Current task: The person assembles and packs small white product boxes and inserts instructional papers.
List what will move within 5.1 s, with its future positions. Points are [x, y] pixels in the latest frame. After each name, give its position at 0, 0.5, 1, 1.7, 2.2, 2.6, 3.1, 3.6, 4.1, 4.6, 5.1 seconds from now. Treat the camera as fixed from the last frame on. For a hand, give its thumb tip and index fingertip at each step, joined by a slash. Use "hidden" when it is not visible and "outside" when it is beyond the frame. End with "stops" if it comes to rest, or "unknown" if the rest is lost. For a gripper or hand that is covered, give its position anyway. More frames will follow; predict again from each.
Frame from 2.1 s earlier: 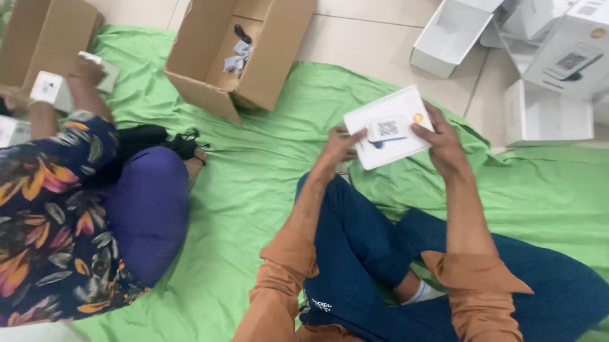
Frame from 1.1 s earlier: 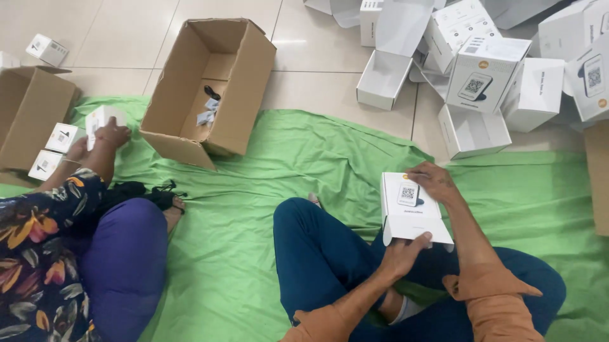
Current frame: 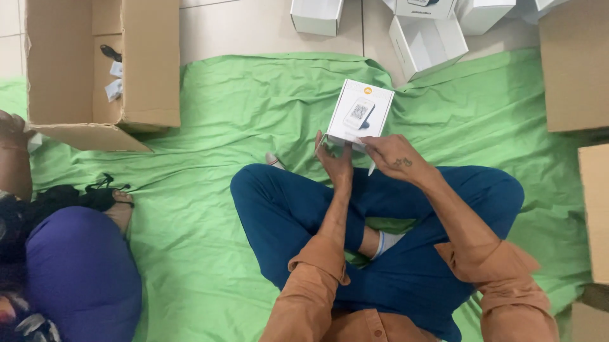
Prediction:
white product box with QR picture: [360, 116] [353, 128] [365, 138] [365, 130] [367, 132] [361, 134] [364, 132] [366, 139] [363, 139] [367, 143] [370, 141]
small white cardboard insert: hidden hidden hidden hidden hidden hidden hidden [366, 125] [355, 126] [379, 128] [417, 118]
left hand: [349, 143]/[320, 135] [343, 151]/[324, 139] [342, 149]/[337, 148] [343, 128]/[337, 120] [358, 129]/[343, 112] [355, 127]/[324, 105] [356, 147]/[332, 134] [353, 149]/[344, 141] [353, 160]/[355, 156] [350, 163]/[360, 155] [356, 159]/[362, 152]
right hand: [368, 150]/[361, 140] [358, 166]/[357, 157] [377, 130]/[382, 108] [390, 134]/[390, 114] [382, 136]/[388, 117] [381, 130]/[382, 126] [391, 121]/[393, 117] [412, 65]/[426, 58] [367, 136]/[362, 125] [390, 140]/[389, 121] [422, 123]/[440, 103]

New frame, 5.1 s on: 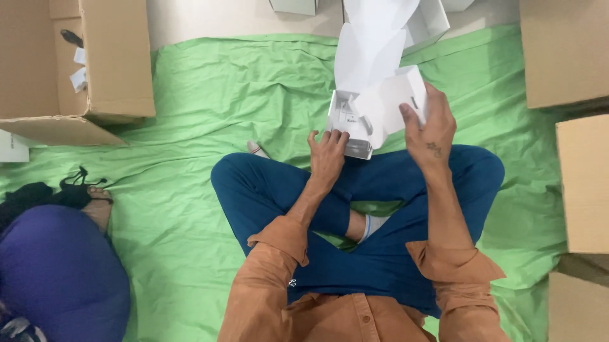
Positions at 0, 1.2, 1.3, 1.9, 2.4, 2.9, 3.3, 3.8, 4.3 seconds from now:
white product box with QR picture: [351, 125] [337, 95] [328, 112] [381, 107] [376, 105] [354, 124] stops
small white cardboard insert: [398, 100] [381, 123] [401, 126] [582, 208] outside [591, 262] outside outside outside
folded white cardboard tray insert: [350, 119] [364, 109] [389, 107] [408, 126] [383, 109] [460, 173] hidden hidden hidden
left hand: [340, 144]/[345, 136] [360, 126]/[347, 105] [376, 125]/[362, 104] [384, 123]/[371, 104] [371, 105]/[353, 88] [572, 236]/[582, 213] outside outside outside
right hand: [403, 104]/[420, 82] [384, 138]/[401, 103] [391, 146]/[420, 105] [569, 220]/outside outside [587, 271]/outside outside outside outside

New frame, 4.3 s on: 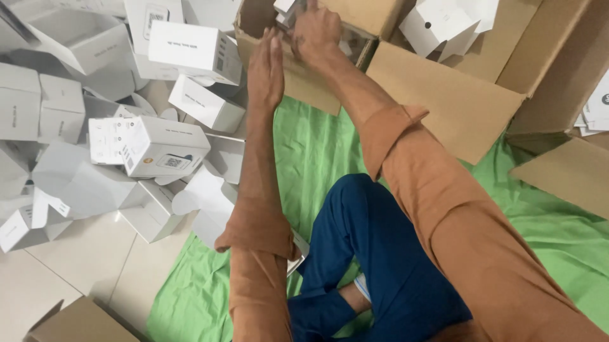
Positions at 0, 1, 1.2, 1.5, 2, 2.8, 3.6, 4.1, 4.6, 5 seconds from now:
small white cardboard insert: [287, 11] [365, 58] [393, 76] [454, 113] stops
folded white cardboard tray insert: hidden [248, 275] [386, 162] [538, 16] hidden hidden hidden [518, 80] stops
white instruction papers: hidden hidden [268, 232] [268, 232] [268, 232] [267, 228] [273, 277] outside outside outside
left hand: [275, 41]/[273, 27] [256, 281]/[222, 275] [359, 181]/[374, 150] [491, 73]/[521, 21] [261, 274]/[255, 267] [274, 258]/[254, 244] [275, 296]/[248, 286] outside [607, 157]/outside [575, 207]/[600, 175]
right hand: [291, 35]/[302, 12] [279, 263]/[262, 248] [400, 174]/[398, 158] [532, 60]/[557, 16] [289, 234]/[282, 220] [267, 242]/[259, 237] [274, 298]/[254, 290] outside outside outside

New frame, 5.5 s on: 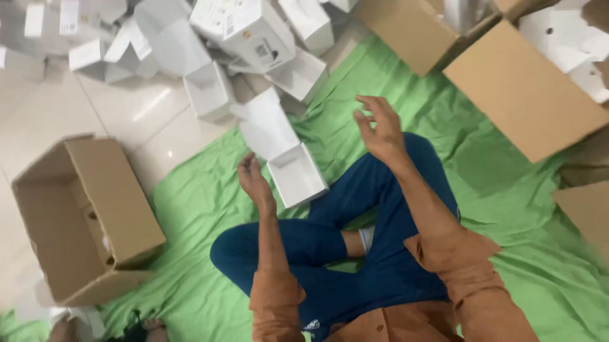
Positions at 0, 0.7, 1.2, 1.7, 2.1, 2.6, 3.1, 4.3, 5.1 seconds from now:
white product box with QR picture: [297, 176] [292, 190] [297, 175] [286, 186] [289, 185] [286, 189] [285, 193] [210, 79] hidden
left hand: [254, 160]/[253, 155] [251, 199]/[260, 168] [271, 185]/[274, 177] [244, 197]/[238, 179] [250, 193]/[248, 180] [242, 189]/[246, 173] [242, 190]/[240, 176] [229, 195]/[226, 181] [271, 196]/[261, 192]
right hand: [355, 112]/[357, 97] [311, 180]/[275, 163] [304, 163]/[290, 147] [289, 164]/[283, 150] [282, 162]/[281, 143] [278, 154]/[275, 139] [276, 160]/[270, 153] [229, 110]/[206, 63] [290, 191]/[279, 164]

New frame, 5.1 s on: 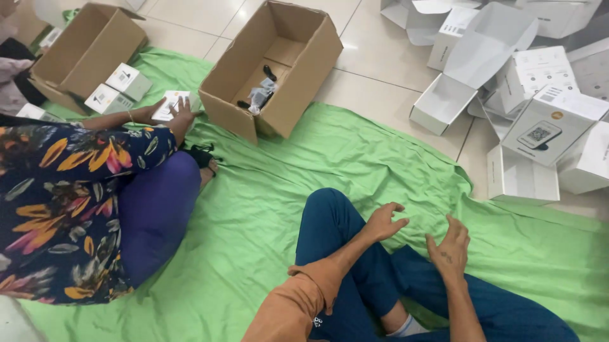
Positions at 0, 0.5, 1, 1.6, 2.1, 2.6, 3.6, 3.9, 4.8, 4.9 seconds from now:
white product box with QR picture: [172, 105] [172, 105] [172, 105] [172, 105] [172, 105] [172, 105] [172, 105] [172, 105] [289, 147] [331, 131]
left hand: [408, 220]/[402, 208] [403, 223]/[397, 210] [407, 222]/[403, 210] [407, 223]/[403, 211] [407, 223]/[402, 212] [408, 223]/[404, 212] [414, 224]/[410, 214] [405, 223]/[405, 209] [305, 166]/[294, 161] [353, 161]/[332, 147]
right hand: [426, 237]/[450, 214] [426, 237]/[445, 224] [429, 238]/[448, 227] [429, 237]/[446, 229] [429, 237]/[445, 229] [430, 236]/[446, 228] [432, 235]/[448, 227] [408, 213]/[419, 202] [334, 163]/[347, 144] [381, 157]/[400, 137]

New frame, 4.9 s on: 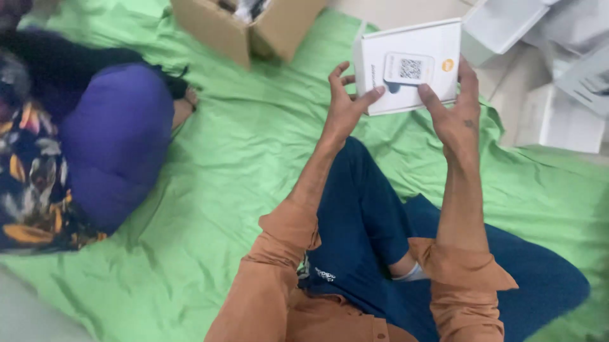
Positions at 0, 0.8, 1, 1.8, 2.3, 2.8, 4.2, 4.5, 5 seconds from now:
white product box with QR picture: [409, 67] [506, 161] [508, 159] [521, 150] [539, 154] [558, 148] [546, 164] [544, 164] [522, 169]
left hand: [379, 89]/[347, 65] [463, 186]/[459, 178] [461, 184]/[460, 178] [456, 169]/[450, 144] [465, 162]/[455, 140] [500, 142]/[489, 135] [500, 138]/[488, 138] [495, 141]/[497, 130] [462, 168]/[476, 133]
right hand: [422, 87]/[452, 57] [493, 155]/[501, 141] [481, 177]/[491, 149] [500, 193]/[500, 175] [517, 197]/[520, 169] [513, 170]/[550, 152] [543, 160]/[545, 165] [545, 157]/[545, 163] [555, 131]/[548, 133]

